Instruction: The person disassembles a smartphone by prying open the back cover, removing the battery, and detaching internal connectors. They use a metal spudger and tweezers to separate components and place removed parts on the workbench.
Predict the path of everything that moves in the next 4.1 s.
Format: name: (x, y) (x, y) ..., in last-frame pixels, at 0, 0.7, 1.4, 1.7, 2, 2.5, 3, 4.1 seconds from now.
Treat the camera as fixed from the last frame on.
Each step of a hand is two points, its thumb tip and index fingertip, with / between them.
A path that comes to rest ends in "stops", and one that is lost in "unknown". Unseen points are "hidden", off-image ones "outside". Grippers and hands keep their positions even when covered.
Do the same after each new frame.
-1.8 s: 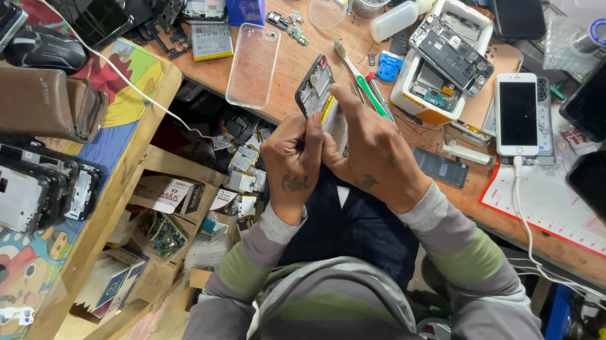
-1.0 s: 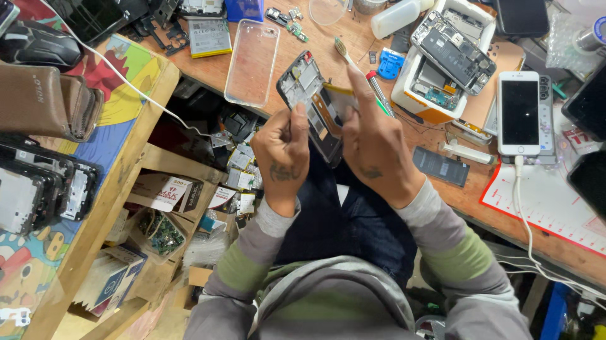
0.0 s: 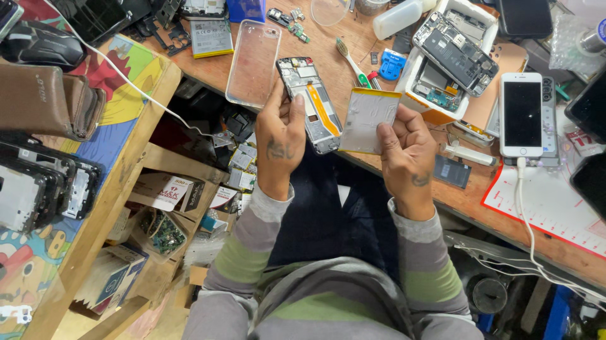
opened smartphone chassis: (311, 104) (306, 101) (306, 101) (306, 101) (306, 101) (306, 101) (311, 98) (320, 96)
silver battery with yellow edges: (369, 121) (341, 159) (240, 193) (241, 169) hidden hidden hidden hidden
left hand: (299, 95)/(292, 70) (312, 147)/(310, 128) (232, 193)/(233, 190) (231, 169)/(228, 174) (249, 148)/(247, 141) (312, 151)/(299, 125) (317, 147)/(306, 127) (321, 144)/(314, 129)
right hand: (384, 126)/(388, 104) (348, 168)/(356, 135) (303, 203)/(300, 178) (309, 203)/(305, 179) (336, 173)/(336, 150) (395, 135)/(400, 120) (344, 146)/(345, 126) (329, 148)/(350, 132)

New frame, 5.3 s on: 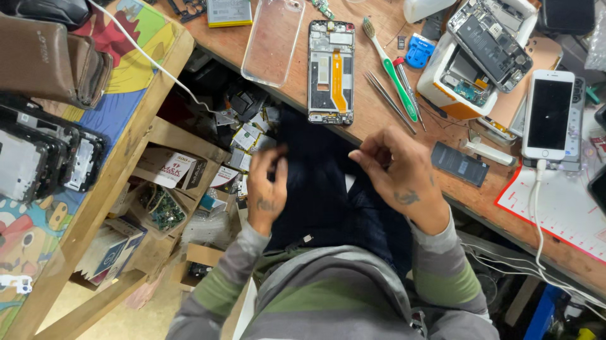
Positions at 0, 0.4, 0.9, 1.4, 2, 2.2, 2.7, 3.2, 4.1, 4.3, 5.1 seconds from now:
small black speaker module: (303, 242) (301, 237) hidden hidden outside stops
left hand: (285, 163)/(283, 151) (298, 239)/(305, 230) (329, 7)/outside unknown
right hand: (353, 156)/(369, 150) (347, 184)/(361, 174) (361, 185)/(374, 173) (374, 171)/(385, 161) (365, 114)/(370, 104) (355, 98)/(359, 86) (339, 58)/(340, 52) (348, 79)/(351, 70) (346, 121)/(347, 112) stops

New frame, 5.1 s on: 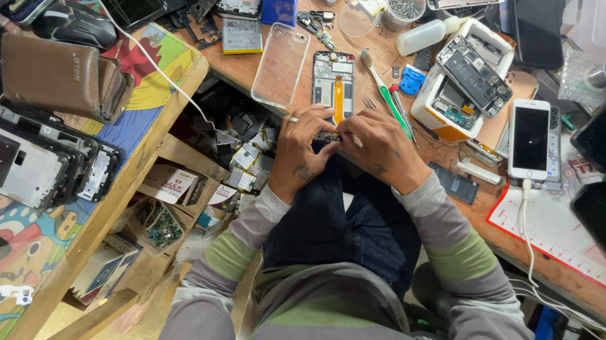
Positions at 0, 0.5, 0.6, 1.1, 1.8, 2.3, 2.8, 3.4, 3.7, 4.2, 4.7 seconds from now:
right hand: (342, 136)/(345, 130) (351, 137)/(352, 126) (349, 139)/(351, 128) (346, 137)/(349, 125) (343, 142)/(344, 132) (344, 137)/(346, 126) (344, 134)/(346, 119) (342, 136)/(346, 127) (354, 124)/(356, 116) (350, 131)/(354, 113) (349, 130)/(353, 119)

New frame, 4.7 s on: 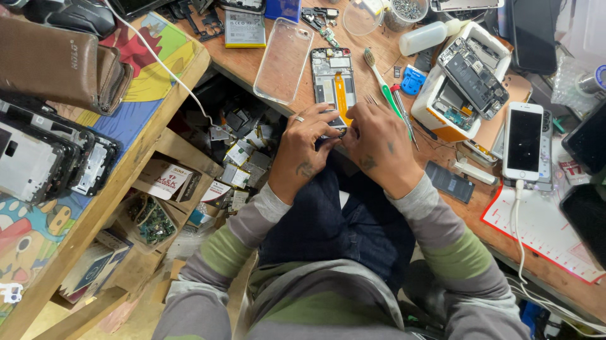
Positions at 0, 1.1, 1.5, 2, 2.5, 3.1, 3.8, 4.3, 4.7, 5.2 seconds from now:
orange flex cable: (341, 100) (341, 100) (339, 103) (342, 107) (347, 113) (357, 108) (376, 113) (371, 116) (368, 110) (370, 102)
right hand: (349, 130)/(352, 118) (355, 111)/(353, 103) (339, 84)/(336, 64) (345, 87)/(347, 83) (352, 96)/(353, 88) (347, 110)/(345, 89) (349, 109)/(355, 107) (352, 109)/(357, 100) (350, 103)/(357, 98) (353, 94)/(359, 92)

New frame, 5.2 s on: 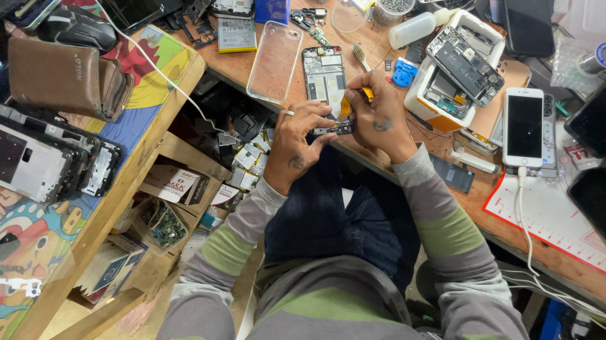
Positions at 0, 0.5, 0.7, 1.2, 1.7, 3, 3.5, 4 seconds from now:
orange flex cable: (362, 94) (343, 95) (345, 95) (348, 93) (367, 75) (393, 59) (382, 52) (382, 52)
left hand: (336, 139)/(332, 126) (337, 141)/(331, 126) (337, 139)/(328, 117) (339, 137)/(321, 108) (334, 130)/(327, 105) (327, 108)/(316, 103) (324, 109)/(313, 101) (303, 97)/(286, 94)
right hand: (345, 88)/(351, 85) (337, 92)/(342, 83) (332, 108)/(335, 95) (354, 91)/(354, 83) (365, 76)/(375, 63) (404, 66)/(412, 67) (331, 137)/(334, 120) (330, 136)/(334, 123)

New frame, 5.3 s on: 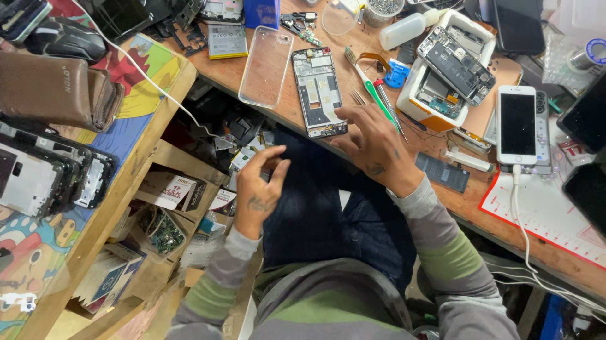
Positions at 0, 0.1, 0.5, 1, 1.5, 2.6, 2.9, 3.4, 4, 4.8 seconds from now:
opened smartphone chassis: (319, 93) (319, 93) (317, 90) (316, 93) (317, 93) (323, 92) (324, 91) (333, 82) (343, 79) (353, 94)
left hand: (287, 163)/(282, 149) (302, 151)/(296, 133) (323, 140)/(315, 118) (320, 141)/(315, 123) (322, 141)/(317, 124) (333, 142)/(330, 125) (334, 140)/(330, 126) (326, 138)/(323, 125) (329, 144)/(327, 130) (336, 158)/(338, 130)
right hand: (334, 144)/(340, 111) (337, 140)/(343, 111) (345, 131)/(348, 107) (329, 143)/(332, 115) (330, 137)/(329, 122) (341, 142)/(342, 125) (342, 147)/(339, 127) (373, 123)/(381, 109) (359, 150)/(372, 126) (339, 163)/(352, 147)

